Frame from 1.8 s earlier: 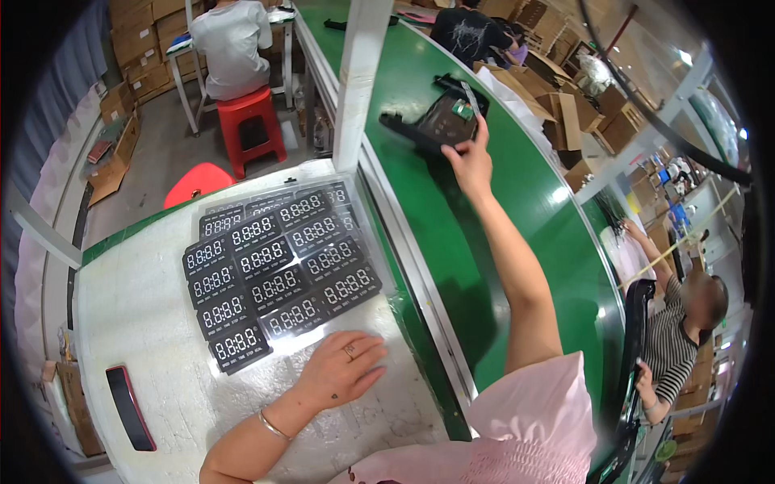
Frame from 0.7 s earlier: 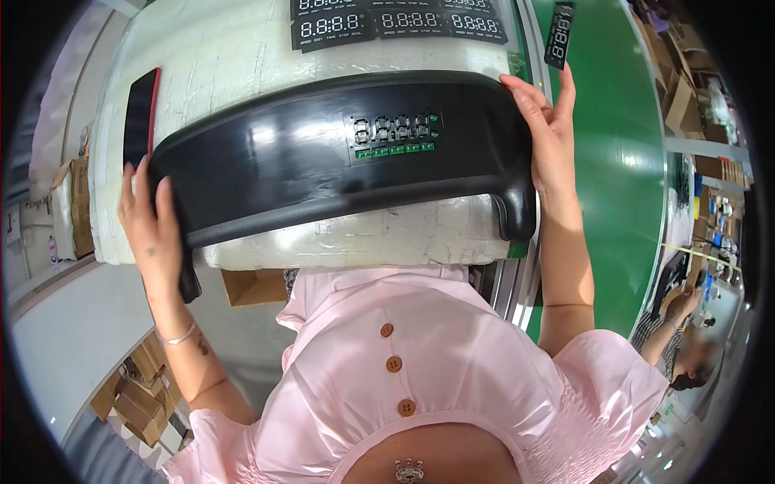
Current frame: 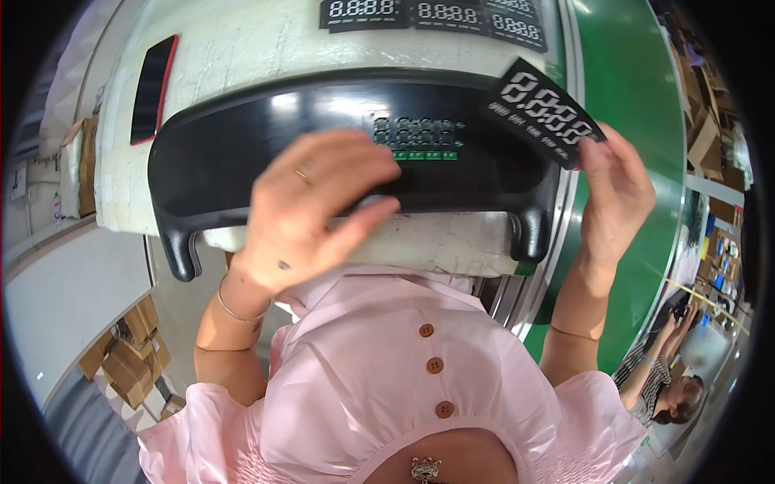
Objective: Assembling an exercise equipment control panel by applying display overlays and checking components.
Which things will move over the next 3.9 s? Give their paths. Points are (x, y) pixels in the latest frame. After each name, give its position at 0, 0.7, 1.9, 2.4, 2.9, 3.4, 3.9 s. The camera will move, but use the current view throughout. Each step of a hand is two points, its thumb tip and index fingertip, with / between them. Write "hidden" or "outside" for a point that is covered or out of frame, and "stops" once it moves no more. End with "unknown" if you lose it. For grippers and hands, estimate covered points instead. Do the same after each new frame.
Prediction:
black plastic console panel: (351, 139) hidden (324, 149) (326, 147) (328, 144) (336, 144) (344, 144)
black digit display overlay: (545, 111) (422, 136) (423, 138) (421, 137) (419, 139) stops
right hand: (578, 141)/(596, 111) (469, 130)/(466, 104) stops

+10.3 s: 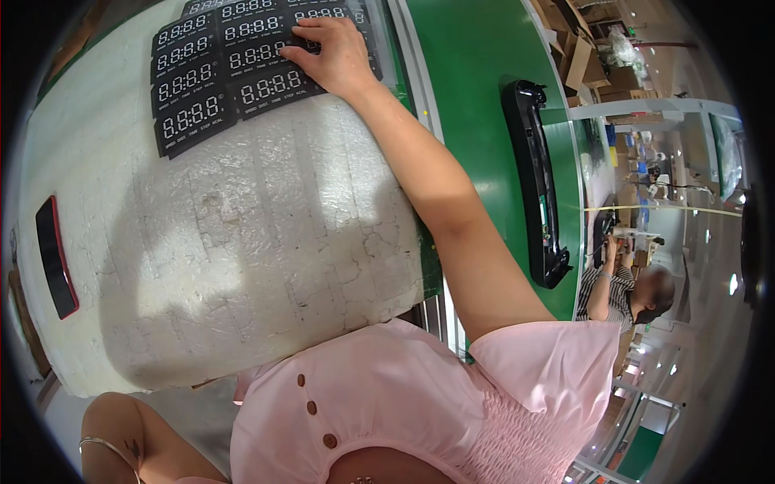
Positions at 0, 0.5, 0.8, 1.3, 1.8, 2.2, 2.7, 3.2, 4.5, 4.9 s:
small crumpled white wad: hidden hidden (71, 255) (71, 258) (76, 269) (78, 289) (90, 313) (76, 307) (115, 375) hidden
right hand: (282, 55)/(295, 33) (282, 58)/(292, 37) (302, 47)/(307, 26) unknown

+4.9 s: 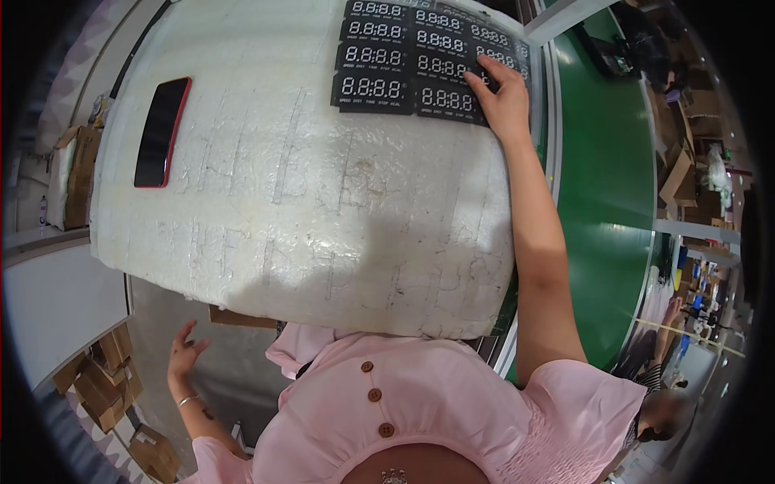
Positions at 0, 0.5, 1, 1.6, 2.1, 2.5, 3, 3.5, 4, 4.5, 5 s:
black plastic console panel: (609, 54) (609, 54) (609, 54) (609, 54) (609, 54) (609, 54) (609, 54) (609, 54) (488, 75) (374, 220) (346, 211)
black digit display overlay: (442, 44) (442, 44) (442, 44) (442, 44) (442, 44) (480, 57) (651, 117) (660, 97) (720, 290) (598, 175) (611, 202)
left hand: (201, 339)/(193, 328) (438, 99)/(446, 41) (462, 107)/(465, 48) (464, 100)/(470, 47) (468, 100)/(472, 53) (470, 95)/(483, 45) (461, 90)/(467, 32) (494, 127)/(522, 81) (243, 92)/(233, 25) (261, 218)/(215, 170) (507, 295)/(515, 257)
right hand: (468, 75)/(481, 59) (464, 76)/(478, 61) (463, 82)/(479, 66) (467, 78)/(478, 65) (471, 79)/(483, 70) (478, 81)/(484, 72) (636, 113)/(637, 116) (611, 118)/(655, 117) (679, 260)/(699, 271) (538, 202)/(585, 179) (608, 228)/(603, 220)

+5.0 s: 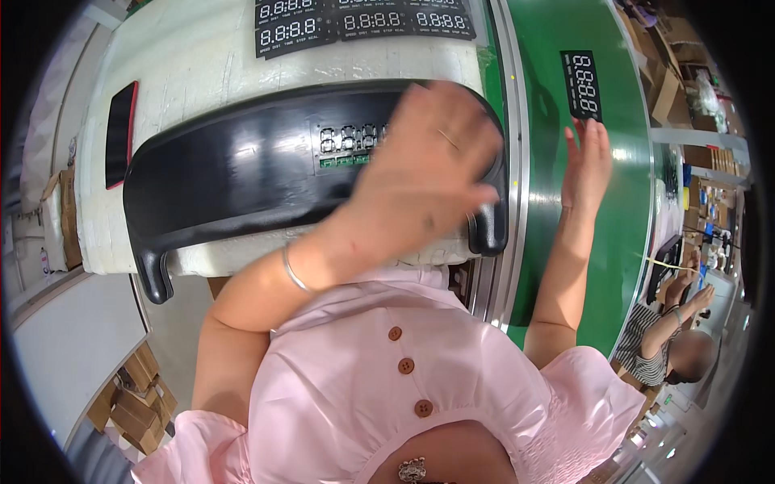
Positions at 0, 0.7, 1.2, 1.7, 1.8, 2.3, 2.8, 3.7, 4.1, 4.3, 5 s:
black plastic console panel: (309, 163) (309, 163) (293, 166) (292, 167) (292, 168) (292, 167) (293, 165) (289, 166) (291, 163) (295, 163) (302, 158)
black digit display overlay: (582, 86) (389, 110) (375, 141) (374, 142) (374, 142) (374, 142) (374, 145) (375, 148) (371, 148) stops
left hand: (483, 202)/(481, 157) (335, 223)/(335, 181) (346, 227)/(292, 109) stops
right hand: (591, 123)/(583, 115) (435, 115)/(436, 77) (416, 143)/(412, 105) (416, 143)/(412, 105) (416, 143)/(413, 106) (416, 145)/(413, 107) (415, 147)/(411, 110) (416, 149)/(409, 113) (416, 149)/(408, 116) (409, 153)/(407, 110) (408, 143)/(416, 105)

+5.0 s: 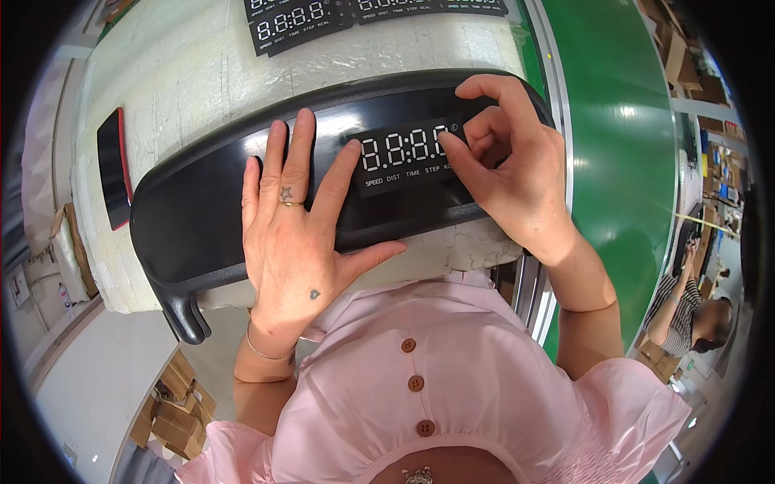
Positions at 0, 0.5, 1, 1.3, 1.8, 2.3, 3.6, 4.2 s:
black plastic console panel: (333, 169) (338, 167) (354, 182) (391, 392) (661, 125) (685, 141) stops
black digit display overlay: (409, 155) (408, 154) (407, 151) (562, 214) hidden hidden hidden hidden
left hand: (387, 248)/(349, 144) (381, 246)/(354, 160) (376, 242)/(358, 197) (407, 282)/(428, 276) (360, 58)/(362, 22) outside outside outside
right hand: (455, 142)/(463, 98) (470, 131)/(494, 78) (340, 118)/(349, 75) (552, 87)/(514, 50) (660, 141)/(671, 141) outside outside outside

